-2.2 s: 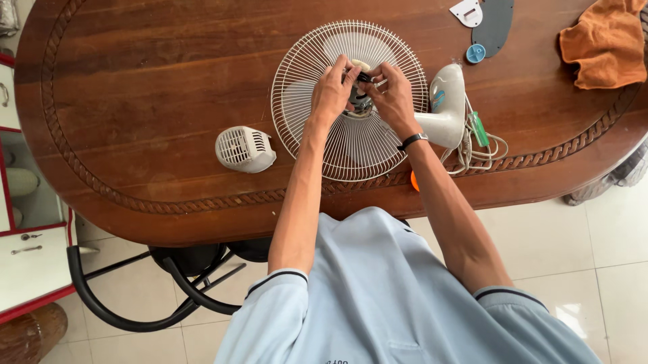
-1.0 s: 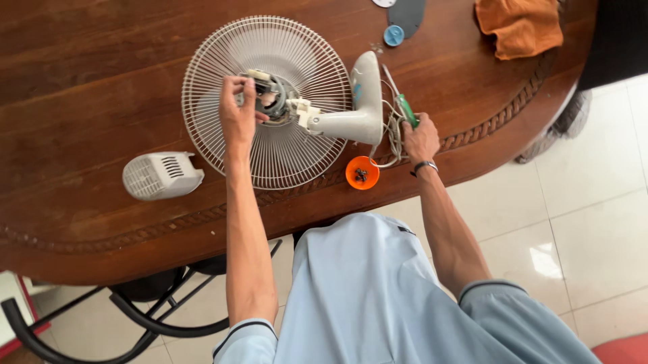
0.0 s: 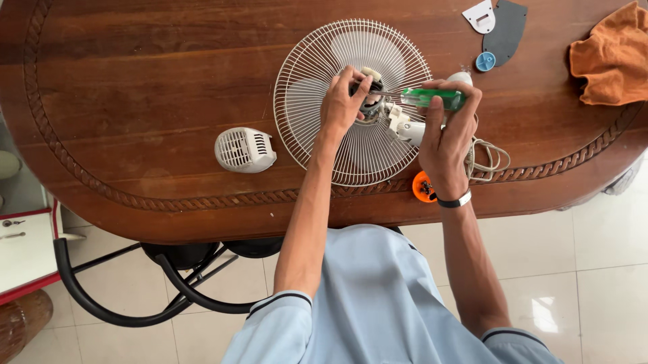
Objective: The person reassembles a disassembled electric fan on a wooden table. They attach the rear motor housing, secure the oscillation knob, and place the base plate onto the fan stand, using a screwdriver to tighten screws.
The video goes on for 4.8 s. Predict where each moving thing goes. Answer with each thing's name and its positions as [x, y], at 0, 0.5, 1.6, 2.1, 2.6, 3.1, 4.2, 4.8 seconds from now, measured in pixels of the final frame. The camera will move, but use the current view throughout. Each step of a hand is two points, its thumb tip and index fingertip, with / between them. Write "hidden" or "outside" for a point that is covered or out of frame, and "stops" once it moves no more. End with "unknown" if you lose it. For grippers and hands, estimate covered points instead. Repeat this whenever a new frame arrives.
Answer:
green-handled screwdriver: [418, 97] [391, 96] [381, 95] [370, 81] [361, 100] [374, 96] [377, 88] [382, 82]
left hand: [369, 78]/[362, 82] [367, 79]/[362, 81] [367, 79]/[362, 83] [367, 78]/[362, 81] [371, 80]/[361, 85] [370, 82]/[361, 88] [362, 86]/[362, 84] [377, 91]/[374, 77]
right hand: [436, 95]/[443, 89] [418, 94]/[429, 88] [408, 93]/[420, 87] [367, 88]/[368, 77] [374, 106]/[383, 91] [393, 100]/[405, 86] [389, 98]/[401, 84] [400, 98]/[414, 81]

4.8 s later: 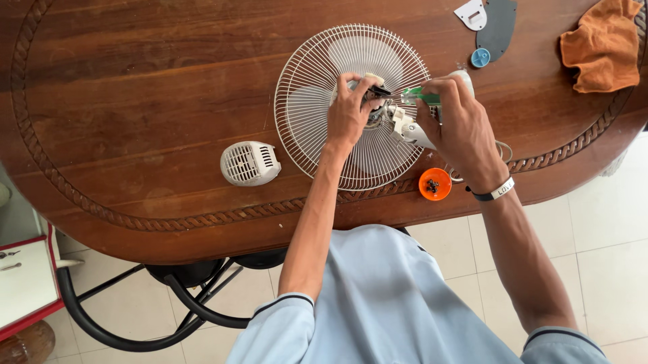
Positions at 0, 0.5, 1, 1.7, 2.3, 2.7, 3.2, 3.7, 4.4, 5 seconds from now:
green-handled screwdriver: [414, 96] [419, 89] [415, 89] [406, 73] [402, 74] [406, 82] [406, 80] [408, 90] [417, 81] [401, 79]
left hand: [381, 97]/[378, 82] [372, 89]/[374, 82] [370, 89]/[372, 81] [369, 89]/[371, 81] stops
right hand: [416, 105]/[431, 88] [423, 94]/[438, 81] [417, 93]/[432, 78] [394, 86]/[419, 67] [396, 84]/[411, 61] [397, 90]/[421, 64] [398, 90]/[418, 61] [400, 96]/[418, 72] [405, 95]/[434, 75] [387, 90]/[416, 70]

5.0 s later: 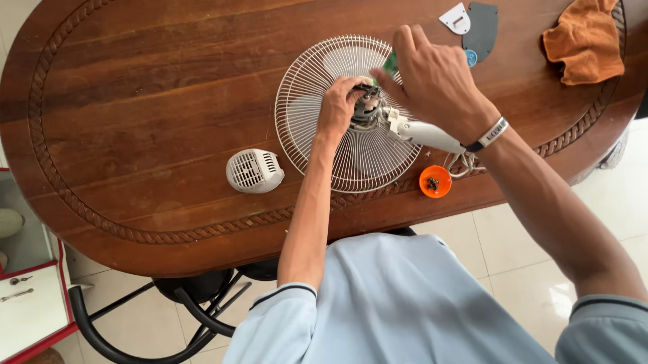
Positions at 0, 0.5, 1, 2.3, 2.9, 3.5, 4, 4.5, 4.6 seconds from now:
green-handled screwdriver: [390, 66] [395, 72] [385, 69] [378, 68] [382, 69] [378, 79] [379, 75] [401, 76] [438, 57]
small black motor part: [366, 89] [363, 89] [363, 88] [359, 90] [360, 92] [359, 91] [356, 89] [353, 100] [354, 87]
left hand: [365, 93]/[366, 85] [361, 92]/[363, 83] [360, 96]/[361, 84] [367, 98]/[362, 83] [365, 100]/[364, 84] [368, 99]/[363, 83] [364, 99]/[360, 82] [356, 107]/[345, 82] [347, 112]/[325, 86]
right hand: [378, 77]/[403, 57] [385, 72]/[413, 60] [373, 68]/[401, 56] [364, 77]/[387, 52] [374, 82]/[384, 55] [379, 87]/[380, 64] [373, 88]/[381, 64] [388, 75]/[412, 60] [430, 58]/[458, 49]

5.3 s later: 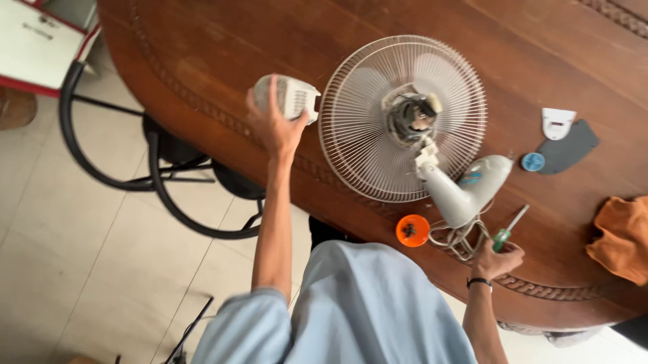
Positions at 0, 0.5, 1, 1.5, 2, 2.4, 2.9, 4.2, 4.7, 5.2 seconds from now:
white electric fan: [413, 133] [413, 133] [413, 133] [413, 133] [413, 133] [413, 133] [402, 126] [422, 137] stops
green-handled screwdriver: [505, 235] [518, 235] [513, 234] [531, 253] stops
white vented motor housing: [287, 99] [424, 96] [423, 101] [426, 100] [435, 110] stops
round blue knob: [533, 162] [533, 162] [533, 162] [533, 162] [533, 162] [533, 162] [533, 162] [524, 216] [565, 212] [499, 179]
left hand: [305, 111]/[273, 75] [426, 133]/[416, 73] [422, 134]/[425, 85] [428, 137]/[412, 90] [422, 188]/[409, 168] [478, 203]/[479, 188] [531, 202]/[538, 183] [522, 213]/[531, 180] [507, 228]/[507, 199] [499, 226]/[488, 199]
right hand: [493, 234]/[509, 240] [506, 230]/[522, 234] [503, 230]/[520, 233] [496, 224]/[513, 222] [482, 219]/[495, 215] [516, 213]/[528, 211] [553, 197]/[566, 189] [543, 220]/[542, 218] [584, 230]/[587, 217] [520, 197]/[517, 175]

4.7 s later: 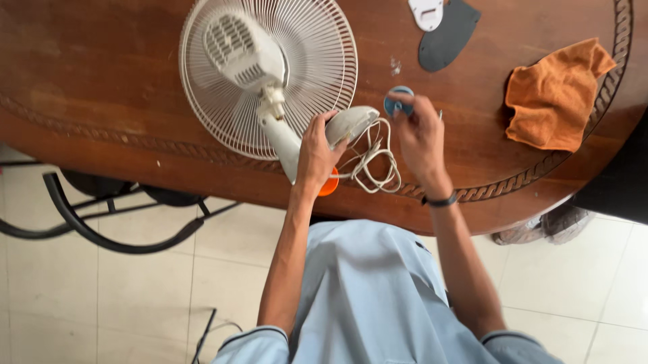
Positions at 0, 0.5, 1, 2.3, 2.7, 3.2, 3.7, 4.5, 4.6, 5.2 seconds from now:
white electric fan: [273, 89] [273, 87] [267, 81] [265, 86] [267, 89] [268, 94] [272, 89] [260, 85] [259, 86] [272, 42]
round blue knob: [399, 101] [340, 95] [334, 110] [329, 113] [332, 117] [339, 110] [381, 108] [365, 117] [364, 119] [364, 99]
left hand: [351, 141]/[335, 113] [347, 142]/[325, 120] [342, 141]/[319, 111] [315, 142]/[333, 133] [323, 133]/[335, 130] [334, 135]/[337, 132] [349, 163]/[358, 160] [282, 124]/[264, 126] [281, 126]/[263, 126] [273, 97]/[250, 79]
right hand: [396, 112]/[393, 98] [336, 105]/[327, 84] [332, 105]/[316, 100] [323, 108]/[316, 104] [324, 114]/[331, 106] [333, 102]/[335, 95] [378, 85]/[369, 94] [353, 97]/[356, 105] [352, 98]/[357, 106] [349, 83]/[351, 86]

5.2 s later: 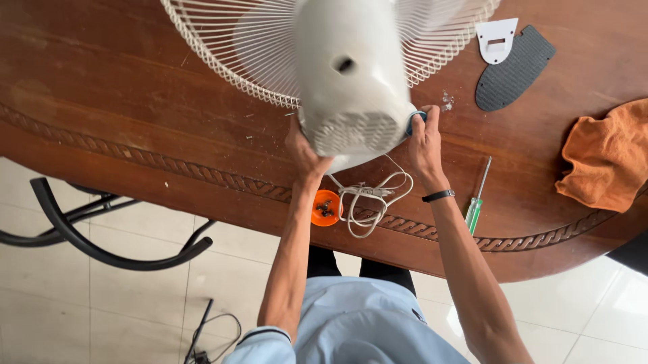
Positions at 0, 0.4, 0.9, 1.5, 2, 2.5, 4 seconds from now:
white electric fan: [339, 61] [364, 58] [368, 94] [363, 84] [380, 86] [405, 102] [411, 168]
white vented motor housing: [352, 86] [352, 86] [352, 86] [352, 86] [352, 86] [352, 86] [321, 199]
round blue knob: [416, 121] [414, 133] [408, 142] [409, 135] [478, 176] outside [554, 284]
left hand: [342, 134]/[314, 106] [332, 135]/[320, 114] [340, 147]/[326, 125] [333, 138]/[327, 119] [349, 144]/[332, 127] [356, 153]/[346, 135] [308, 230]/[259, 184]
right hand: [418, 116]/[418, 117] [406, 133]/[409, 127] [399, 140]/[405, 127] [405, 136]/[411, 128] [500, 165]/[483, 166] [626, 137]/outside [516, 265]/[542, 270]

